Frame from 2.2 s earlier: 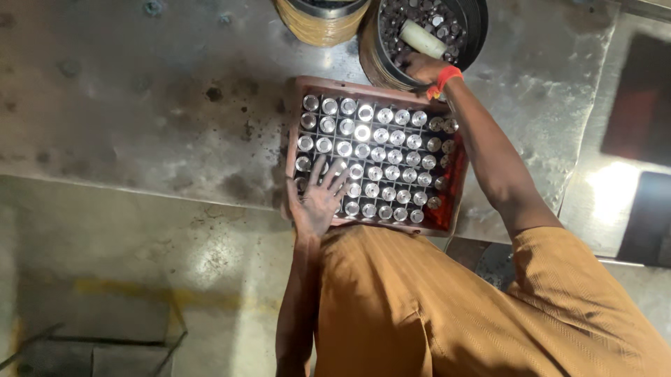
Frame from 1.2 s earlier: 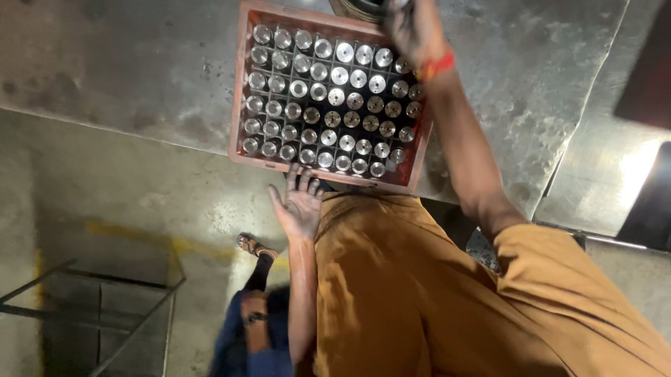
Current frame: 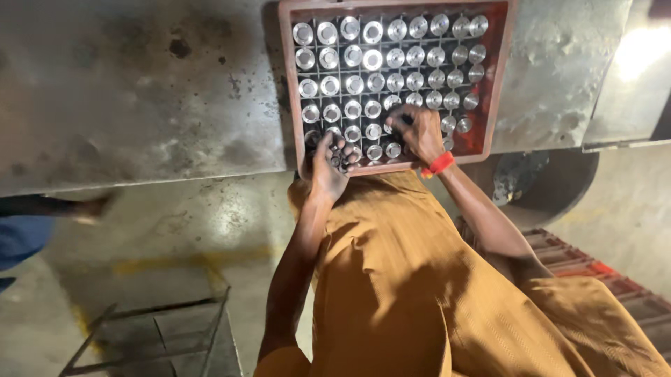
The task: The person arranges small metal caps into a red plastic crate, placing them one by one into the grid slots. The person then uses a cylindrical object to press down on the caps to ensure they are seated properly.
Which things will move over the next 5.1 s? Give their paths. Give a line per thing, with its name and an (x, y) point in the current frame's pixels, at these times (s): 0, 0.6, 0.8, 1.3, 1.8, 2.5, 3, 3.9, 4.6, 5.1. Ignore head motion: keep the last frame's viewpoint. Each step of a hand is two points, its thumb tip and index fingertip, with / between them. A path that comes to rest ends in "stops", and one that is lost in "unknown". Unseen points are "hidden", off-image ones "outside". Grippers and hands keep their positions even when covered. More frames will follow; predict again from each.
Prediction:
handful of small dark metal caps: (338, 159) (354, 145) (363, 147) (383, 149) (395, 158) (407, 151) (392, 155) (395, 150) (403, 147) (377, 144)
left hand: (329, 135)/(337, 148) (348, 125)/(356, 125) (359, 128)/(365, 125) (387, 130)/(388, 115) (394, 137)/(401, 141) (414, 137)/(415, 126) (388, 133)/(394, 133) (390, 128)/(400, 134) (393, 121)/(404, 134) (367, 123)/(383, 140)
right hand: (390, 124)/(393, 120) (401, 126)/(401, 118) (418, 127)/(420, 119) (406, 126)/(406, 117) (429, 133)/(429, 125) (417, 150)/(415, 138) (438, 129)/(440, 125) (459, 136)/(457, 130) (426, 142)/(425, 126) (403, 131)/(407, 120)

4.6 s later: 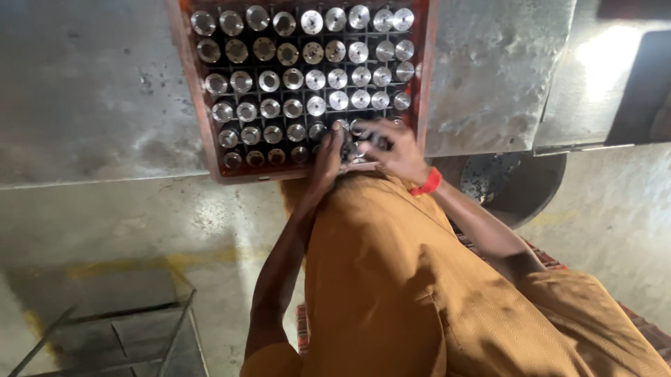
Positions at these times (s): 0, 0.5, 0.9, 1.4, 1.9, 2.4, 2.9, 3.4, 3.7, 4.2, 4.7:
handful of small dark metal caps: (347, 149) (318, 145) (305, 144) (311, 153) (313, 148) (305, 138) (304, 134) (307, 131) (311, 137) (305, 135) (309, 142)
left hand: (334, 121)/(349, 135) (307, 123)/(325, 141) (295, 120)/(305, 125) (304, 123)/(317, 138) (303, 123)/(320, 139) (301, 114)/(311, 107) (297, 114)/(314, 111) (305, 111)/(311, 102) (305, 109)/(315, 99) (303, 111)/(309, 102) (295, 115)/(317, 102)
right hand: (363, 144)/(362, 127) (337, 132)/(341, 120) (327, 102)/(330, 96) (323, 101)/(328, 90) (328, 115)/(326, 104) (321, 79)/(321, 71) (326, 63)/(328, 52) (321, 67)/(318, 58) (323, 76)/(323, 66) (326, 12)/(326, 4) (356, 104)/(358, 95)

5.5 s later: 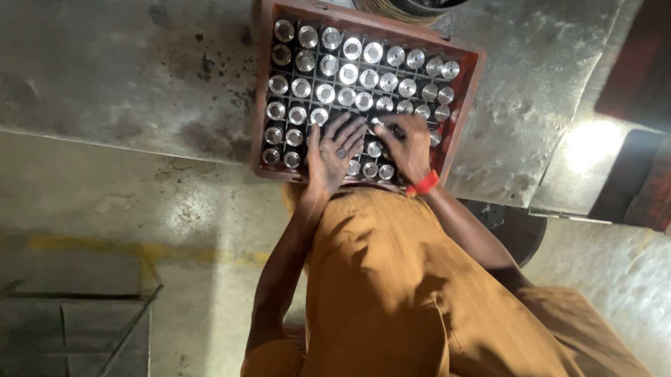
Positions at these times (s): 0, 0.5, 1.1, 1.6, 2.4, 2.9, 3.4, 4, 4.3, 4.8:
handful of small dark metal caps: hidden hidden hidden hidden (355, 128) (340, 131) (354, 137) (339, 134) (348, 139) (348, 147)
left hand: (314, 125)/(350, 115) (308, 127)/(343, 115) (297, 130)/(331, 118) (281, 115)/(323, 102) (347, 113)/(362, 113) (338, 110)/(351, 114) (343, 106)/(359, 121) (338, 115)/(342, 114) (354, 119)/(357, 109) (347, 125)/(351, 126)
right hand: (373, 133)/(377, 125) (381, 112)/(385, 108) outside (380, 5)/outside (342, 119)/(341, 111) (386, 83)/(389, 76) (363, 114)/(361, 102) (386, 50)/(393, 46) (376, 100)/(374, 88) (394, 131)/(398, 127)

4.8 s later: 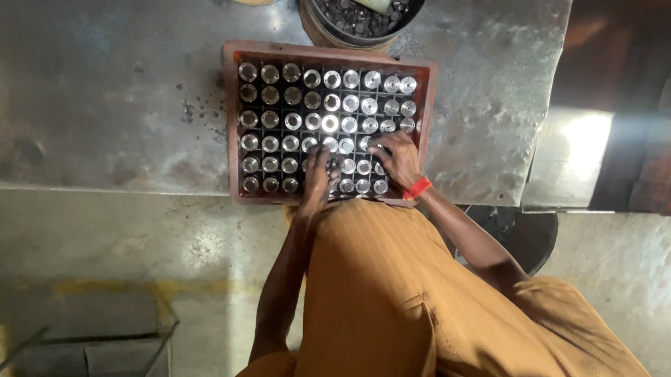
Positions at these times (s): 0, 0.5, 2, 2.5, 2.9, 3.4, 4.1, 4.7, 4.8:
handful of small dark metal caps: (330, 168) (348, 165) (336, 161) (343, 159) (305, 167) (302, 182) (311, 180) (348, 173) (346, 174)
left hand: (326, 147)/(331, 148) (349, 144)/(351, 140) (335, 144)/(343, 135) (345, 142)/(349, 135) (291, 151)/(306, 149) (289, 167)/(303, 164) (301, 164)/(314, 163) (345, 159)/(356, 157) (339, 157)/(349, 155)
right hand: (371, 147)/(374, 143) (356, 165)/(354, 157) (371, 104)/(373, 98) (353, 136)/(348, 131) (361, 133)/(352, 123) (349, 132)/(339, 131) (369, 74)/(374, 71) (390, 153)/(391, 145) (390, 152)/(390, 146)

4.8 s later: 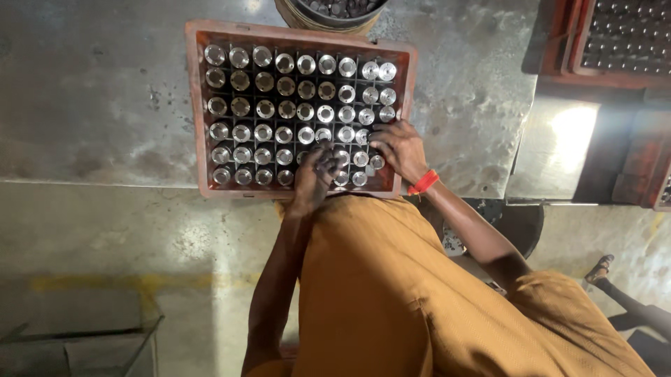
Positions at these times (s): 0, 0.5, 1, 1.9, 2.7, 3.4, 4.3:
handful of small dark metal caps: (327, 165) (340, 169) (333, 167) (329, 160) hidden hidden hidden
left hand: (319, 148)/(330, 146) (346, 156)/(350, 138) (327, 148)/(336, 148) (324, 151)/(335, 133) (300, 132)/(333, 120) (331, 59)/(338, 47) unknown
right hand: (372, 143)/(372, 137) (360, 151)/(356, 141) (381, 149)/(381, 142) (370, 121)/(371, 118) (377, 131)/(380, 122) (409, 109)/(411, 102) (411, 110)/(415, 101)

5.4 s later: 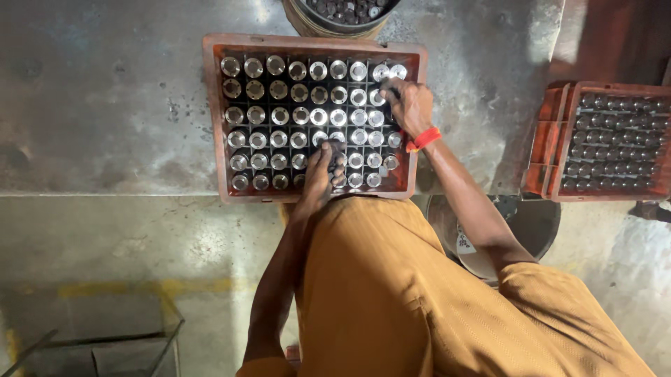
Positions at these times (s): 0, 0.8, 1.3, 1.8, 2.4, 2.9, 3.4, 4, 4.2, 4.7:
handful of small dark metal caps: (334, 163) (332, 163) (337, 165) (339, 163) (332, 165) (341, 165) (333, 167) (301, 168) (293, 172) (295, 177)
left hand: (328, 143)/(342, 147) (334, 147)/(342, 146) (341, 148)/(349, 139) (343, 146)/(349, 140) (333, 148)/(341, 144) (326, 138)/(350, 140) (328, 148)/(333, 142) (295, 157)/(298, 147) (280, 160)/(286, 150) (284, 161)/(292, 156)
right hand: (381, 93)/(383, 91) (384, 80)/(384, 73) (367, 112)/(366, 100) (373, 128)/(374, 120) (394, 69)/(397, 60) (350, 179)/(346, 169) (404, 109)/(407, 101) (395, 95)/(398, 89) (378, 106)/(379, 100) (343, 149)/(332, 147)

